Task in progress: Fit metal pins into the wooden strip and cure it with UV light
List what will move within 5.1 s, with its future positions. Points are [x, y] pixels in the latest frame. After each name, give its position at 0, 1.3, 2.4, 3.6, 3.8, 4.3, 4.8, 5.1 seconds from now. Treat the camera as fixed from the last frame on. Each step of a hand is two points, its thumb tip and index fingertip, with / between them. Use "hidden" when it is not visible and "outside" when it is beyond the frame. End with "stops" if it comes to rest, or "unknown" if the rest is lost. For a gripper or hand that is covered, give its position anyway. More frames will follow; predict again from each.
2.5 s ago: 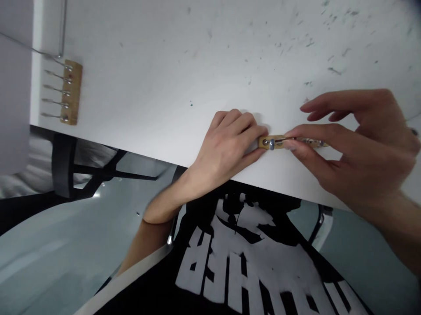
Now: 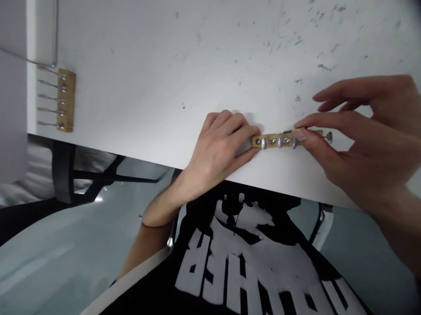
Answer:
small cylindrical metal magnet: [292, 130] [308, 144] [301, 142] [326, 139] [323, 146] [322, 131] [318, 128] [318, 138]
right hand: [292, 139]/[302, 119] [312, 151]/[320, 136] [301, 150]/[309, 135] [325, 145]/[337, 134] [325, 151]/[337, 140] [324, 140]/[335, 126] [321, 137]/[328, 123] [321, 146]/[332, 133]

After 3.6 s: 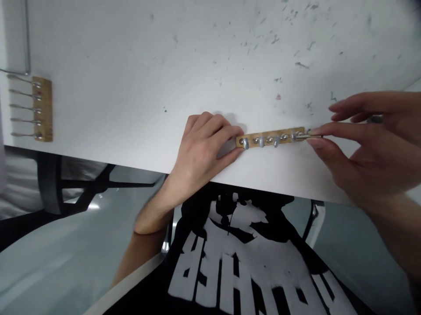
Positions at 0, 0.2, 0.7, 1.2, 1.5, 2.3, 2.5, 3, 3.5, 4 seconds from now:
small cylindrical metal magnet: [307, 137] [305, 144] [302, 130] [298, 127] [299, 137] [309, 154] [303, 149] [299, 150] [308, 138] [316, 151]
left hand: [241, 147]/[242, 136] [242, 147]/[242, 136] [241, 148]/[241, 136] [240, 147]/[242, 136] [241, 148]/[242, 136] [237, 146]/[243, 132] [236, 145]/[245, 133] [233, 144]/[242, 133] stops
right hand: [307, 143]/[317, 132] [308, 149]/[316, 138] [306, 138]/[313, 125] [302, 136]/[306, 122] [303, 144]/[311, 132] [311, 155]/[317, 148] [304, 153]/[314, 145] [301, 153]/[309, 147] [307, 143]/[312, 135] [317, 154]/[330, 146]

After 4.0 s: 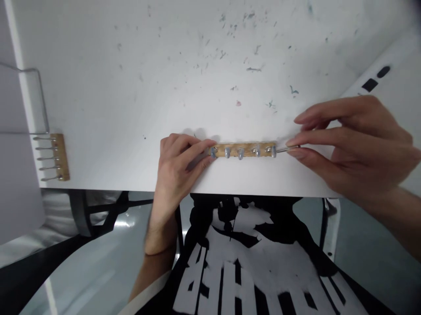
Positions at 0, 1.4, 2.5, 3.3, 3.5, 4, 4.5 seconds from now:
small cylindrical metal magnet: [286, 150] [286, 144] hidden outside stops
white handheld UV lamp: [380, 76] [380, 76] [380, 76] [380, 76] [380, 76] outside outside
wooden strip with metal pins: [243, 150] [241, 149] [238, 149] [238, 146] [239, 146] [239, 141] [238, 132]
left hand: [209, 156]/[215, 145] [209, 155]/[212, 143] [210, 154]/[213, 142] [210, 153]/[214, 142] [211, 152]/[214, 141] [213, 147]/[213, 135] [209, 143]/[210, 131]
right hand: [291, 152]/[294, 144] [288, 147]/[291, 139] outside outside/[420, 10] outside outside outside

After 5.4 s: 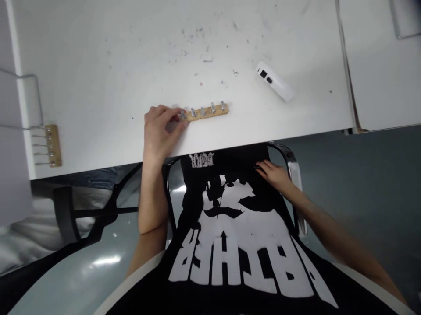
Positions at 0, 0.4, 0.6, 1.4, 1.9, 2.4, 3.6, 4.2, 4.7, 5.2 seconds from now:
white handheld UV lamp: [274, 82] [274, 82] [274, 82] [274, 82] [260, 93] [248, 103] [256, 76] [255, 42] [266, 40] [277, 31]
right hand: [254, 174]/[258, 164] [268, 167]/[274, 155] [337, 55]/[338, 49] [276, 92]/[286, 72] unknown

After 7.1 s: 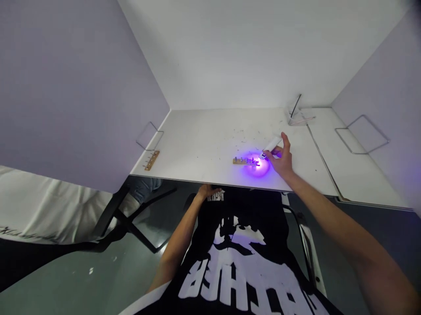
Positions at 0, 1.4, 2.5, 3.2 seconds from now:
right hand: [268, 148]/[270, 142] [264, 151]/[263, 147] [263, 150]/[262, 146] [266, 150]/[265, 146]

